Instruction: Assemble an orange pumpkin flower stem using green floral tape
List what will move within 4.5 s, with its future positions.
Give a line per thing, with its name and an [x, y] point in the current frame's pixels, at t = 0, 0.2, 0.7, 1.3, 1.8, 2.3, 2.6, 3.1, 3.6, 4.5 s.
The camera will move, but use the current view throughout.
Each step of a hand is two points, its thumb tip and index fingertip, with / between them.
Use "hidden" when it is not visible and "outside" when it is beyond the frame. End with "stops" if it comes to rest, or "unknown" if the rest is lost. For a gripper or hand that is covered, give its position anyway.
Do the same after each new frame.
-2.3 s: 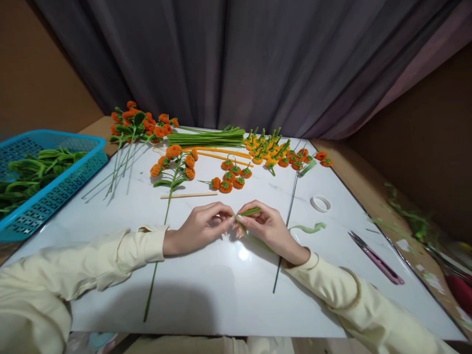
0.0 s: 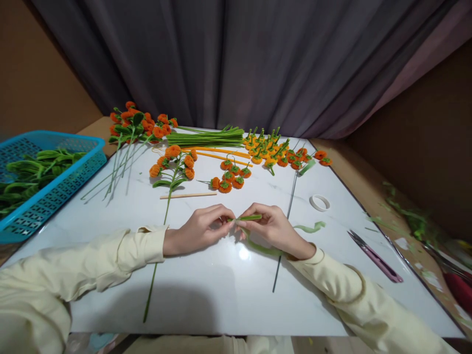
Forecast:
short green pipe-cleaner leaf: [249, 217] [250, 219] [250, 223] [248, 229] [233, 229] [233, 218] [249, 223] [250, 223] [248, 223] [232, 211]
light green floral tape strip: [265, 250] [266, 251] [268, 252] [260, 237] [293, 227] [258, 228] [263, 246] [264, 248] [261, 244] [265, 243]
right hand: [238, 225]/[243, 225] [239, 228]/[243, 227] [238, 232]/[243, 233] [249, 227]/[241, 233] [251, 237]/[236, 230] [247, 223]/[240, 223] [241, 225]/[238, 229] [242, 227]/[238, 231] [242, 225]/[240, 228] [242, 216]/[235, 217]

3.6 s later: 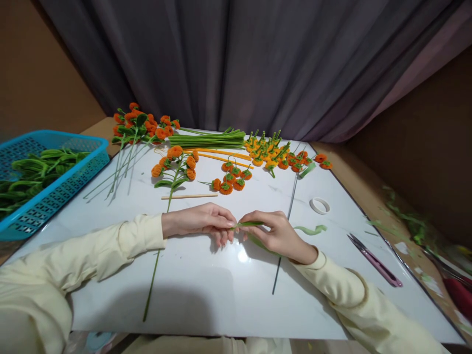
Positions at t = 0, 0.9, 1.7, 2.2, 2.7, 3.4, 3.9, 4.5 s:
short green pipe-cleaner leaf: [249, 224] [232, 212] [242, 213] [238, 213] [239, 216] [248, 215] stops
left hand: [237, 226]/[237, 232] [233, 217]/[234, 216] [230, 221]/[237, 218] [229, 218]/[235, 216] [230, 221]/[235, 219] [228, 220]/[237, 215] [227, 225]/[240, 222] [230, 228]/[238, 223]
right hand: [243, 226]/[240, 229] [242, 218]/[235, 218] [240, 218]/[240, 214] [241, 213]/[244, 207] [240, 217]/[242, 220] stops

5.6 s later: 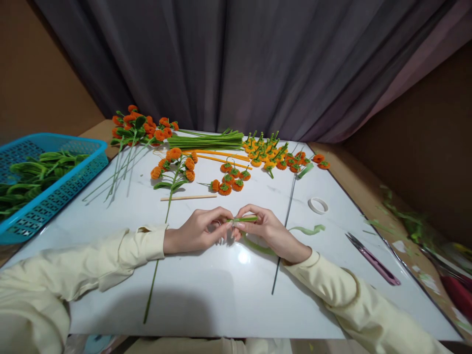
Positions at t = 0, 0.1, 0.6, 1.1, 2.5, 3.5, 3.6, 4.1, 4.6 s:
short green pipe-cleaner leaf: [247, 219] [247, 219] [248, 219] [247, 222] [247, 229] [247, 220] [246, 218] [243, 211] [244, 213]
light green floral tape strip: [261, 249] [261, 248] [260, 243] [259, 235] [291, 229] [262, 250] [262, 250] [262, 247] [260, 246]
right hand: [235, 223]/[240, 219] [236, 224]/[239, 217] [238, 223]/[247, 222] [238, 224]/[240, 225] [242, 228]/[235, 229] [238, 227]/[242, 229] [238, 227]/[241, 227] [237, 217]/[238, 228] [234, 222]/[238, 223]

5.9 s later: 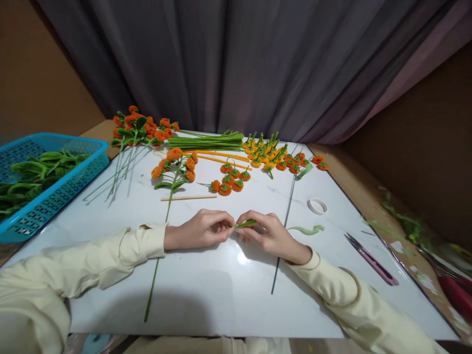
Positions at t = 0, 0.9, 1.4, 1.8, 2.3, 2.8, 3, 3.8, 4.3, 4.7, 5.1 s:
short green pipe-cleaner leaf: [246, 223] [246, 222] [236, 200] [242, 207] [240, 214] [245, 210] [246, 211] [244, 209] stops
light green floral tape strip: [257, 235] [263, 246] [266, 250] [267, 248] [266, 249] [265, 248] stops
left hand: [231, 230]/[233, 231] [237, 222]/[235, 231] [230, 205]/[227, 206] [236, 211]/[234, 213] [237, 213]/[233, 214] [234, 212]/[236, 215] [235, 213]/[240, 215] [236, 214]/[236, 221] [235, 215]/[237, 213] [235, 216]/[235, 208] [235, 218]/[233, 211]
right hand: [238, 228]/[238, 230] [238, 229]/[243, 229] [241, 221]/[239, 221] [242, 218]/[234, 215] [240, 218]/[229, 210] [239, 216]/[237, 204] [239, 216]/[242, 211] [239, 214]/[242, 215] [239, 211]/[238, 222] [239, 211]/[241, 220] [238, 213]/[241, 219]

